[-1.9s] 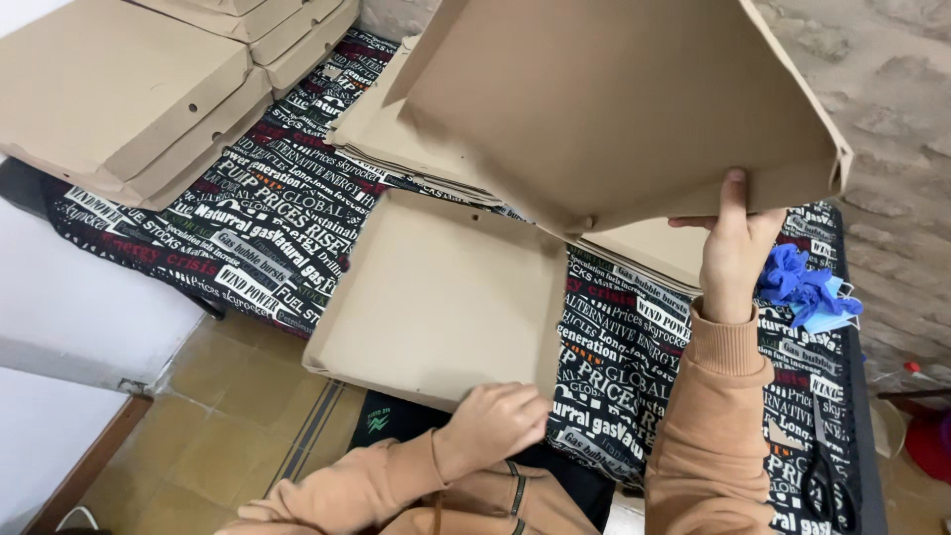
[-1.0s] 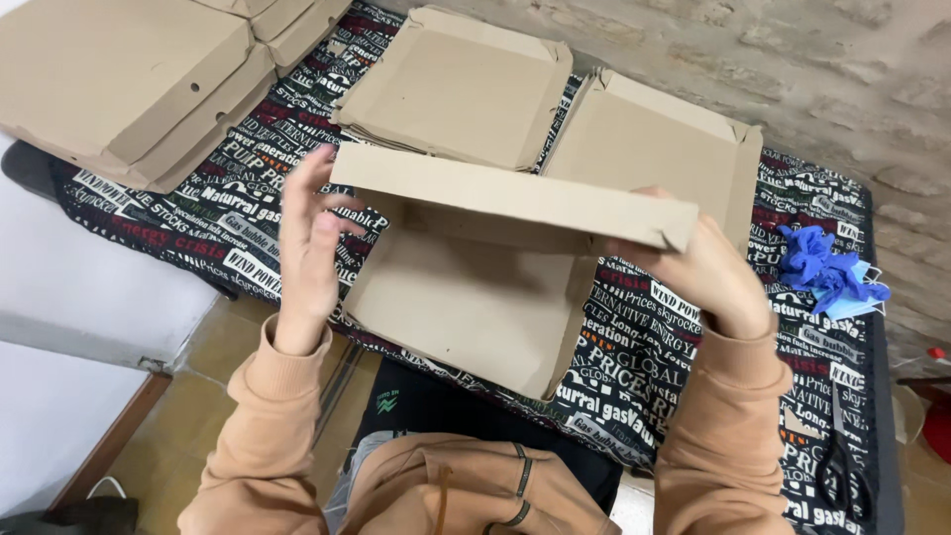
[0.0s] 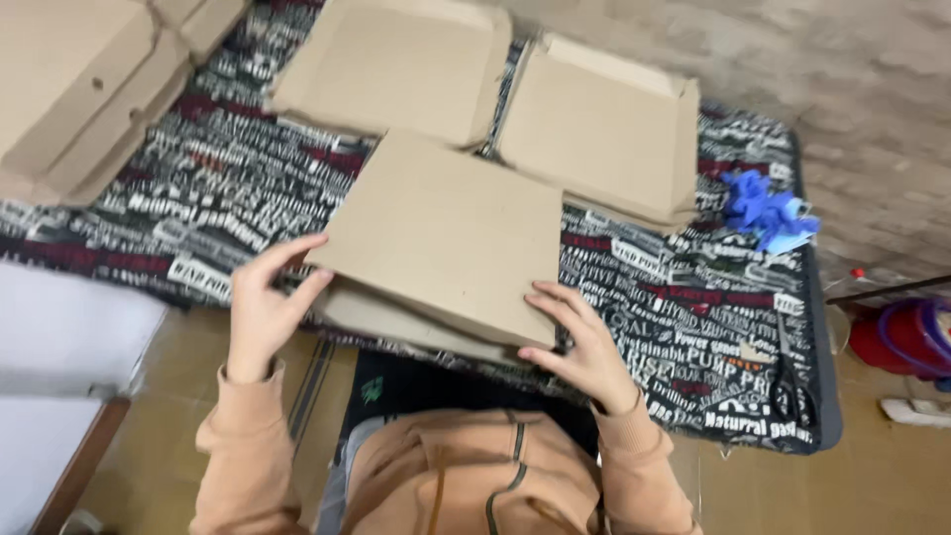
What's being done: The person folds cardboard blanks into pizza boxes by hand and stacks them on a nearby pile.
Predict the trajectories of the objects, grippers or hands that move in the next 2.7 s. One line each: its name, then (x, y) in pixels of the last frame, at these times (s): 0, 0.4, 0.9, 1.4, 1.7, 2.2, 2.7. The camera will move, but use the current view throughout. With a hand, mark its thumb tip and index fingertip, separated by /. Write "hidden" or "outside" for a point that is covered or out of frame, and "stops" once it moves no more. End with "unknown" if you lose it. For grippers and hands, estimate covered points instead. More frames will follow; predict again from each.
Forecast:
cardboard pizza box base: (443, 230) (444, 238) (447, 240) (421, 221) (432, 143) hidden hidden
cardboard pizza box with vented lid: (409, 317) (421, 335) (443, 254) (417, 231) (428, 154) (308, 172) (268, 191)
left hand: (333, 270)/(326, 233) (331, 306)/(334, 267) (342, 288)/(318, 249) (351, 282)/(314, 257) (342, 247)/(308, 216) (320, 247)/(259, 203) (312, 272)/(275, 248)
right hand: (520, 348)/(524, 295) (508, 356)/(518, 307) (516, 358)/(550, 287) (540, 340)/(555, 266) (503, 268)/(528, 218) (416, 242)/(416, 211) (334, 317)/(305, 275)

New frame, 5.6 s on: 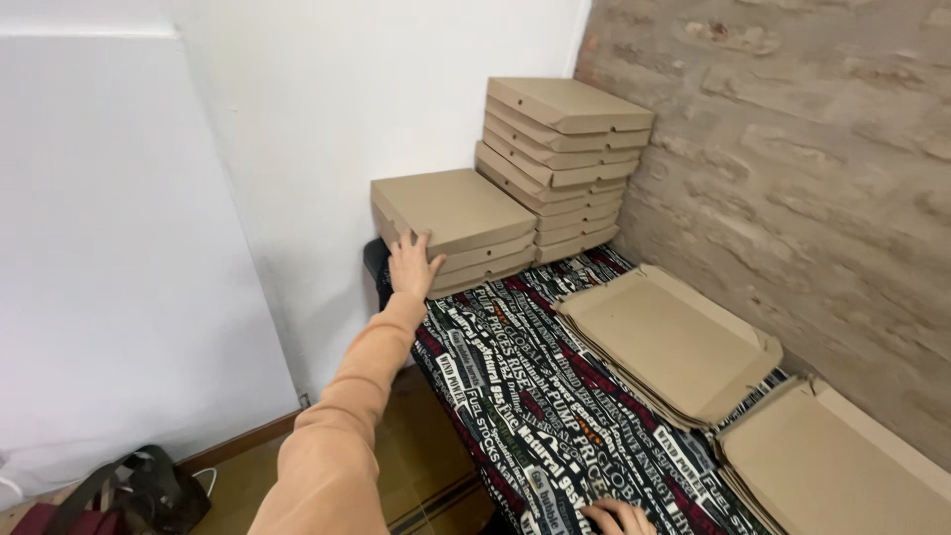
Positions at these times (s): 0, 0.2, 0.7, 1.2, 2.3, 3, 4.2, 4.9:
cardboard pizza box with vented lid: (450, 213) (460, 211) (599, 238) stops
cardboard pizza box base: (840, 468) (840, 468) (840, 468) (840, 468) outside outside (884, 410) outside
left hand: (446, 256)/(430, 233) (449, 256)/(433, 228) (659, 418)/(671, 396) (775, 530)/(795, 511) (823, 494)/(831, 501) (834, 454)/(855, 452) (864, 442)/(915, 444) (883, 478)/(926, 488)

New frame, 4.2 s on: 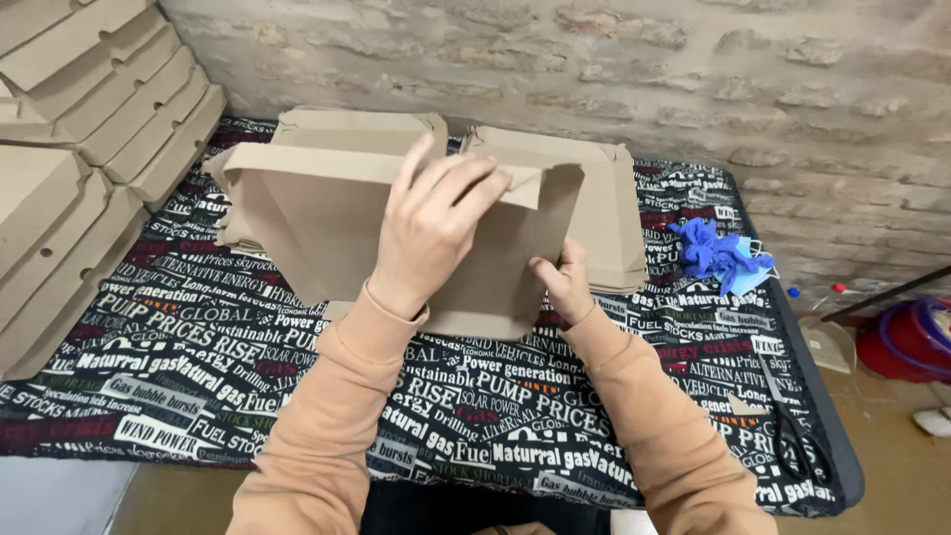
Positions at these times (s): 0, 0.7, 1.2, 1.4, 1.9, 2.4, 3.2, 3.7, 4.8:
cardboard pizza box base: (401, 238) (415, 253) (376, 263) (387, 264) (429, 243) (384, 275) (388, 250) (352, 254) (356, 234)
left hand: (482, 188)/(505, 167) (505, 208)/(527, 195) (504, 218)/(529, 211) (476, 208)/(499, 201) (280, 145)/(256, 101) (465, 194)/(483, 178) (519, 210)/(523, 204) (504, 205)/(518, 202) (413, 180)/(416, 174)
right hand: (533, 256)/(531, 246) (579, 208)/(545, 167) (515, 245)/(525, 176) (528, 239)/(515, 197) (598, 186)/(577, 162) (529, 237)/(517, 191) (578, 204)/(553, 181) (520, 223)/(522, 175) (490, 268)/(490, 266)

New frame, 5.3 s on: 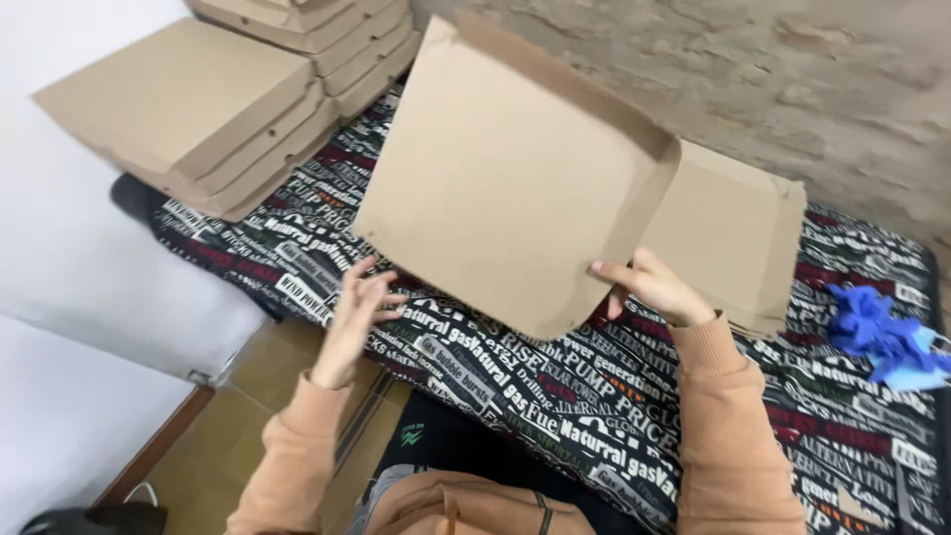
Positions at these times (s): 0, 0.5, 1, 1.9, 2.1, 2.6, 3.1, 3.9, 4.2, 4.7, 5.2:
cardboard pizza box base: (513, 178) (414, 243) (380, 262) (709, 264) (719, 258) (745, 248) stops
cardboard pizza box lid with holes: (510, 133) (510, 133) (510, 133) (510, 133) (510, 133) (510, 133) (510, 133) (517, 137) (527, 125) (532, 145) (557, 130)
left hand: (382, 274)/(365, 253) (325, 307)/(274, 280) (321, 316)/(275, 301) (555, 262)/(551, 226) (556, 234)/(569, 208) (561, 213)/(558, 208) (561, 216)/(562, 215) (545, 207)/(549, 205) (535, 178)/(547, 172) (544, 206)/(551, 200) (552, 250)/(554, 230)
right hand: (588, 263)/(593, 300) (531, 317)/(523, 290) (539, 300)/(528, 278) (793, 305)/(831, 292) (697, 334)/(719, 296) (699, 321)/(697, 299) (689, 317)/(687, 305) (672, 327)/(668, 319) (655, 314)/(650, 305) (548, 181)/(560, 183) (606, 173)/(618, 172)

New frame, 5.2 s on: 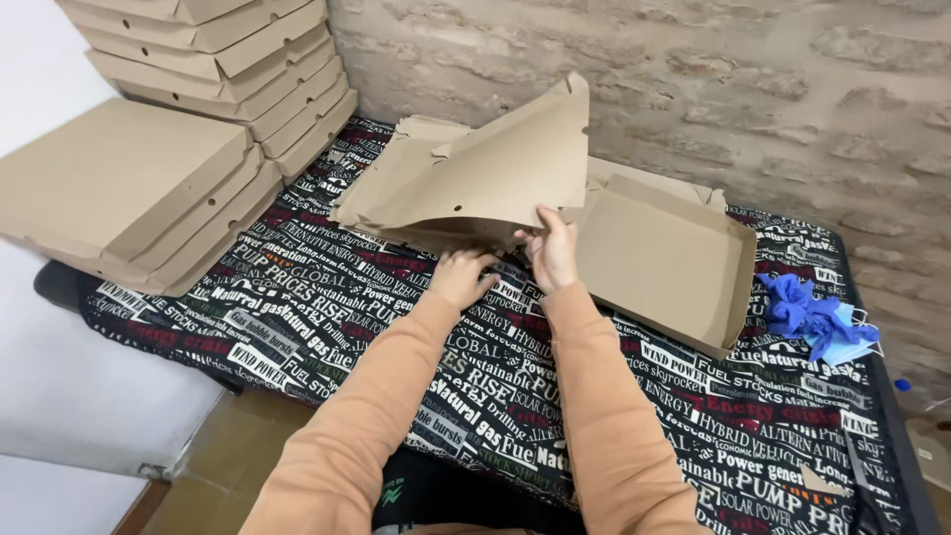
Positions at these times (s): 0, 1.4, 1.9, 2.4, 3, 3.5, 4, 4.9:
cardboard pizza box lid with holes: (483, 171) (485, 261) (445, 252) (434, 253) (430, 233) (515, 225) (472, 236) (420, 245)
left hand: (501, 280)/(500, 261) (580, 197)/(604, 195) (573, 204)/(595, 197) (573, 212)/(585, 210) (518, 176)/(525, 171) (348, 138)/(352, 132) (493, 205)/(522, 160) (571, 216)/(578, 210)
right hand: (538, 203)/(550, 201) (654, 207)/(642, 179) (608, 229)/(593, 185) (599, 237)/(595, 180) (609, 271)/(593, 247) (681, 197)/(684, 186) (617, 227)/(602, 213) (587, 249)/(589, 191)

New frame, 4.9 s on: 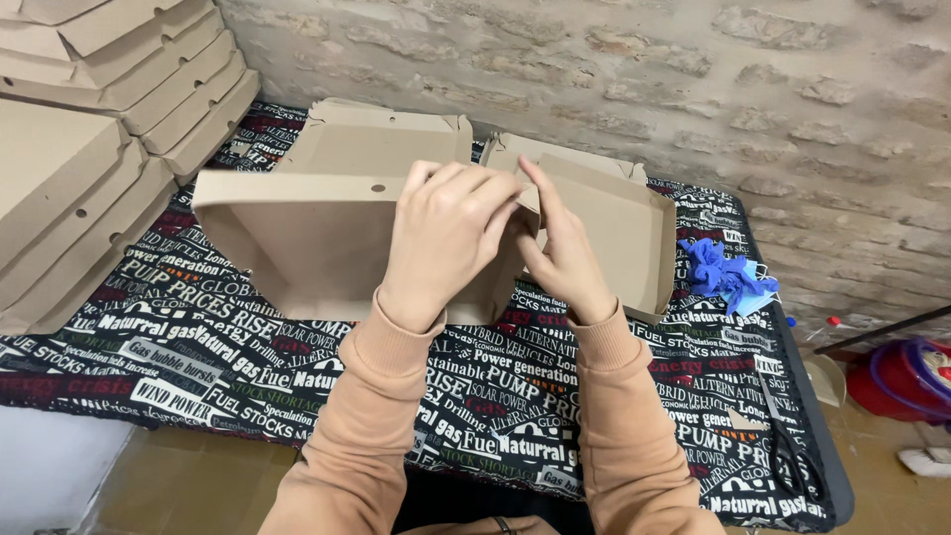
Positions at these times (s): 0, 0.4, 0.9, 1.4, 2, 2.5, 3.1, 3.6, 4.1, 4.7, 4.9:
cardboard pizza box lid with holes: (357, 245) (431, 205) (416, 265) (414, 264) (387, 255) (369, 250) (410, 220) (378, 227) (356, 241) (429, 196) (438, 173)
left hand: (513, 198)/(519, 191) (284, 158)/(285, 149) (389, 160)/(399, 131) (492, 184)/(512, 189) (494, 182)/(513, 187) (500, 189)/(508, 178) (276, 156)/(243, 111) (478, 200)/(506, 186) (492, 206)/(511, 198) (348, 175)/(332, 141) (327, 172)/(337, 153)
right hand: (528, 230)/(526, 171) (603, 226)/(584, 182) (530, 234)/(522, 199) (582, 203)/(554, 180) (575, 207)/(540, 174) (535, 223)/(547, 142) (578, 210)/(560, 177) (549, 213)/(519, 187) (520, 247)/(518, 176) (564, 215)/(549, 199) (597, 198)/(611, 143)

